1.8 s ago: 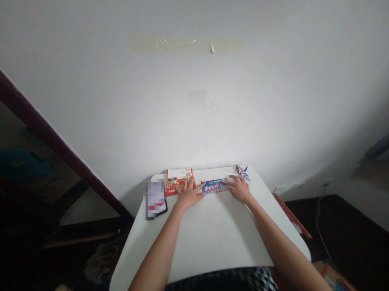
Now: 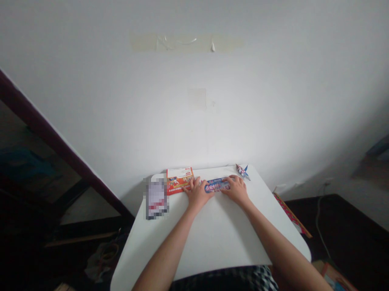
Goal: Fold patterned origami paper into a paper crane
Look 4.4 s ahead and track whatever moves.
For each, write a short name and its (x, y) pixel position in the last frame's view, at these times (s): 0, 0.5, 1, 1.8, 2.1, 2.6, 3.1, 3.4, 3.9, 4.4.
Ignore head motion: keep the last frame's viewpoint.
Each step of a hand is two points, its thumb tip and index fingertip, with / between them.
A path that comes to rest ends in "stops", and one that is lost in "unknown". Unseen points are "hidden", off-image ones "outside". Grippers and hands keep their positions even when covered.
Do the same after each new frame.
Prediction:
left hand: (212, 193)/(208, 185) (206, 195)/(206, 184) (203, 196)/(205, 186) (211, 192)/(206, 186) (215, 191)/(206, 184) (215, 191)/(204, 183) (214, 192)/(205, 184) (211, 193)/(205, 185) (207, 194)/(204, 185) (204, 195)/(202, 187)
right hand: (223, 190)/(223, 181) (228, 187)/(223, 180) (232, 186)/(223, 179) (223, 189)/(223, 181) (221, 189)/(223, 181) (219, 190)/(223, 181) (221, 191)/(223, 181) (223, 190)/(223, 181) (225, 189)/(223, 180) (229, 188)/(224, 180)

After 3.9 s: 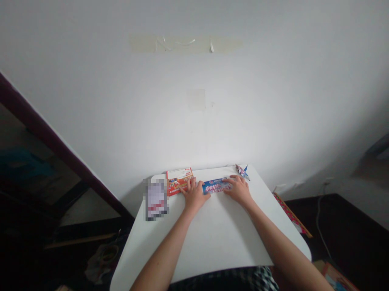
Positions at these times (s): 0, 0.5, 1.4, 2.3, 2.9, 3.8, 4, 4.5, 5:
blue and red patterned origami sheet: (216, 186) (216, 186) (216, 186) (217, 187) (217, 187) (217, 186) (217, 186) (219, 187) (221, 195)
left hand: (207, 194)/(204, 185) (204, 195)/(202, 188) (202, 196)/(202, 184) (203, 196)/(203, 182) (203, 196)/(203, 182) (205, 188)/(203, 183) (202, 185)/(203, 183) (200, 183)/(201, 184) (208, 198)/(200, 178)
right hand: (225, 190)/(223, 181) (229, 188)/(224, 181) (232, 185)/(225, 181) (230, 189)/(227, 178) (231, 190)/(227, 178) (231, 187)/(228, 179) (230, 182)/(229, 183) (233, 175)/(229, 186) (228, 195)/(227, 189)

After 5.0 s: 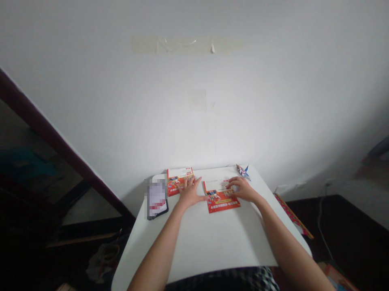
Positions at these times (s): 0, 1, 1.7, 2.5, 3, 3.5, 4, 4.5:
blue and red patterned origami sheet: (221, 195) (217, 187) (215, 187) (216, 188) (214, 185) (216, 183) stops
left hand: (209, 198)/(201, 178) (212, 198)/(213, 188) (212, 203)/(213, 189) (213, 200)/(213, 190) (212, 195)/(212, 191) (209, 189)/(208, 186) (208, 186)/(210, 184) (212, 189)/(212, 183)
right hand: (229, 195)/(227, 189) (225, 191)/(221, 186) (227, 189)/(220, 185) (223, 200)/(219, 189) (226, 193)/(221, 191) (227, 184)/(225, 183) (228, 182)/(228, 178) (227, 184)/(225, 181)

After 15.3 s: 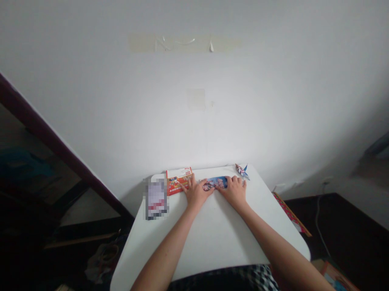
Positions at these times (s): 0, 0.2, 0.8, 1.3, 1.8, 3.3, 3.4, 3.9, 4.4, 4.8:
blue and red patterned origami sheet: (215, 183) (216, 182) (216, 183) (215, 183) (216, 184) (217, 192) (217, 192) (217, 191) (213, 185) (214, 185)
left hand: (213, 189)/(207, 180) (213, 189)/(206, 180) (213, 188)/(206, 180) (212, 188)/(206, 179) (212, 187)/(208, 182) (214, 195)/(215, 186) stops
right hand: (218, 185)/(227, 178) (220, 185)/(228, 175) (227, 185)/(231, 175) (231, 186)/(230, 175) (232, 185)/(227, 180) (223, 187)/(220, 184) (223, 188)/(220, 186) (225, 195)/(221, 188) (221, 190)/(218, 185) (222, 195)/(219, 189)

